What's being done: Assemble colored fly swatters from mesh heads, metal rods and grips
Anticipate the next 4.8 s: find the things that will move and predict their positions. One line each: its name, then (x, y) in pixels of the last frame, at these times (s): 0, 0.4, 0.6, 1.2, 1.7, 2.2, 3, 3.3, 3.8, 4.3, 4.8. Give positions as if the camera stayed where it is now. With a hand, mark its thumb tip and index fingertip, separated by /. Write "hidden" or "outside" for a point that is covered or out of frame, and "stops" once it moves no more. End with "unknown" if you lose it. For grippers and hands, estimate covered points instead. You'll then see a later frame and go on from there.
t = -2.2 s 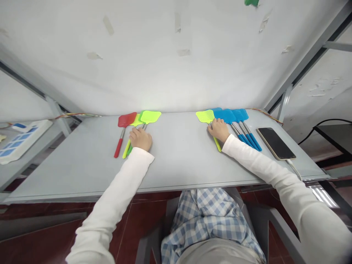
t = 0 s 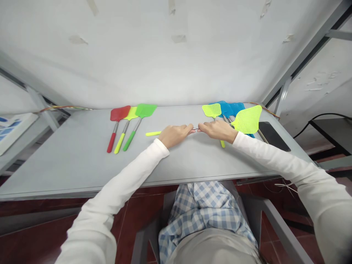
neon yellow telescopic fly swatter: (203, 128) (197, 124) (195, 125) (186, 121) (189, 125) (198, 125) (201, 130) (196, 127) (196, 127) (190, 120) (188, 119)
left hand: (195, 132)/(188, 132) (165, 132)/(159, 135) (152, 133)/(146, 136) (141, 132)/(137, 131) (135, 129)/(131, 132) (158, 132)/(154, 135) (188, 135)/(187, 133) (191, 130)/(188, 130) (195, 130)/(193, 127) (188, 124)/(185, 123) (186, 123)/(187, 120)
right hand: (198, 130)/(201, 128) (222, 123)/(224, 123) (230, 121)/(232, 122) (238, 113)/(243, 114) (236, 120)/(243, 121) (227, 121)/(232, 122) (201, 128)/(209, 130) (198, 124)/(203, 127) (197, 126)/(196, 127) (200, 124)/(194, 119) (198, 123)/(196, 118)

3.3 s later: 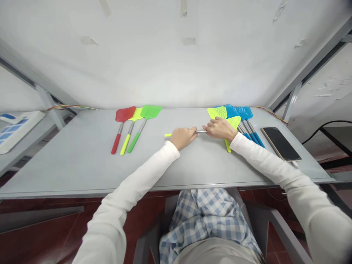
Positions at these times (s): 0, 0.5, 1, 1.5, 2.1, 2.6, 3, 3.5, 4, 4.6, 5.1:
neon yellow telescopic fly swatter: (203, 131) (202, 131) (197, 124) (195, 123) (198, 128) (198, 118) (206, 129) (204, 127) (193, 128) (197, 128) (190, 123)
left hand: (196, 133)/(193, 134) (201, 134)/(198, 130) (194, 127)/(191, 126) (192, 126)/(193, 123) (199, 131)/(197, 129) (186, 124)/(186, 122) (196, 131)/(193, 128) (192, 129)/(185, 130) (158, 131)/(153, 133) (180, 133)/(170, 134) (154, 132)/(149, 131)
right hand: (205, 127)/(209, 131) (203, 130)/(201, 131) (206, 127)/(200, 123) (204, 126)/(202, 122) (204, 128)/(203, 129) (215, 118)/(213, 119) (201, 130)/(201, 130) (202, 129)/(208, 127) (221, 124)/(229, 125) (222, 127)/(228, 128) (239, 116)/(243, 116)

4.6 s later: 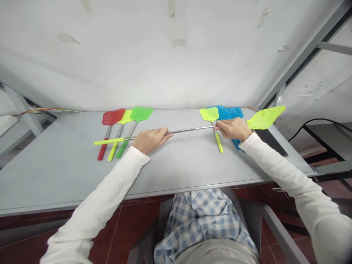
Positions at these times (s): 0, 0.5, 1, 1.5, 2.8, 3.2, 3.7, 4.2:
neon yellow telescopic fly swatter: (190, 130) (183, 125) (183, 132) (195, 135) (202, 138) (195, 130) (184, 131) (193, 130)
left hand: (172, 135)/(162, 136) (145, 135)/(140, 134) (140, 135)/(135, 136) (183, 138)/(180, 138) (181, 149)/(176, 151) (180, 144)/(174, 151) (197, 146)/(198, 151) (144, 138)/(138, 134)
right hand: (214, 127)/(220, 128) (230, 117)/(234, 117) (227, 128)/(234, 129) (200, 134)/(206, 133) (204, 125)/(213, 131) (207, 122)/(208, 122) (196, 125)/(197, 126) (196, 136)/(195, 129)

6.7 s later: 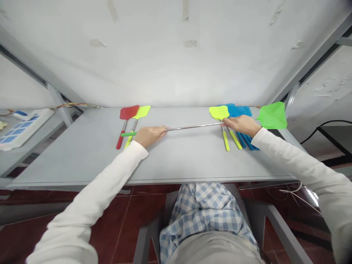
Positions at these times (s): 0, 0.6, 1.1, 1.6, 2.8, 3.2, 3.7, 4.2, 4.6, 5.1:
green telescopic fly swatter: (202, 125) (197, 125) (195, 128) (200, 133) (198, 125) (196, 127) (201, 125) (199, 124) (195, 124) (188, 124)
left hand: (165, 131)/(161, 133) (149, 134)/(144, 137) (153, 134)/(152, 133) (188, 135)/(185, 133) (193, 130)/(188, 129) (181, 137)/(176, 136) (187, 131)/(182, 130) (171, 131)/(165, 134) (161, 131)/(155, 135) (142, 132)/(136, 135)
right hand: (222, 126)/(227, 123) (238, 119)/(245, 121) (231, 123)/(236, 122) (206, 132)/(208, 131) (207, 122)/(206, 119) (210, 127)/(213, 125) (201, 127)/(205, 125) (226, 121)/(234, 121) (226, 122)/(234, 122) (237, 121)/(244, 119)

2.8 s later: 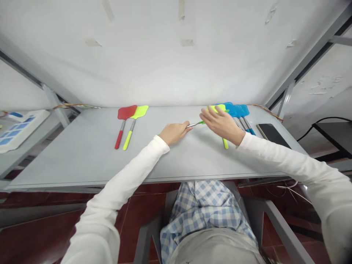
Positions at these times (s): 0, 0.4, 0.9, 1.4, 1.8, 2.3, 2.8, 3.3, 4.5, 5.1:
green telescopic fly swatter: (197, 124) (194, 126) (198, 125) (198, 123) (193, 123) (186, 123) (194, 124) (201, 127) (204, 128) (205, 121)
left hand: (192, 129)/(187, 129) (180, 136)/(175, 136) (186, 131)/(181, 130) (170, 130)/(165, 134) (160, 131)/(154, 135) (141, 132)/(136, 135) (165, 128)/(164, 126) (189, 129)/(186, 129) (189, 138)/(184, 142) (197, 132)/(196, 139)
right hand: (205, 121)/(204, 118) (209, 126)/(212, 124) (200, 126)/(203, 124) (224, 120)/(232, 120) (224, 121)/(232, 121) (236, 120)/(242, 118) (225, 124)/(232, 122) (211, 128)/(220, 127) (217, 111)/(229, 115) (201, 121)/(201, 125)

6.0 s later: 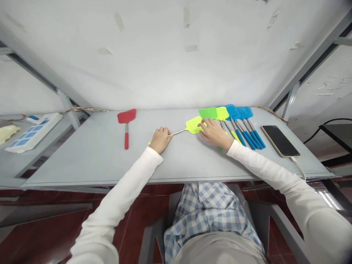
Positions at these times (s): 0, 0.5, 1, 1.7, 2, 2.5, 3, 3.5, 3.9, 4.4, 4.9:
neon yellow telescopic fly swatter: (178, 132) (189, 128) (198, 128) (208, 129) (207, 130) (202, 126) (202, 122) (206, 131) (204, 131) (195, 126) (194, 128)
left hand: (172, 136)/(170, 135) (182, 132)/(182, 127) (184, 133)/(178, 134) (198, 131)/(196, 130) (195, 130)/(190, 131) (163, 131)/(159, 135) (149, 132)/(145, 134) (182, 131)/(178, 131) (180, 133)/(177, 134) (175, 127)/(171, 134) (179, 132)/(174, 137)
right hand: (201, 131)/(199, 127) (198, 129)/(198, 128) (218, 126)/(219, 126) (203, 130)/(207, 127) (206, 130)/(212, 128) (231, 126)/(239, 127) (246, 115)/(251, 117) (215, 132)/(219, 130) (214, 133)/(220, 128) (246, 103)/(235, 113) (248, 98)/(239, 110)

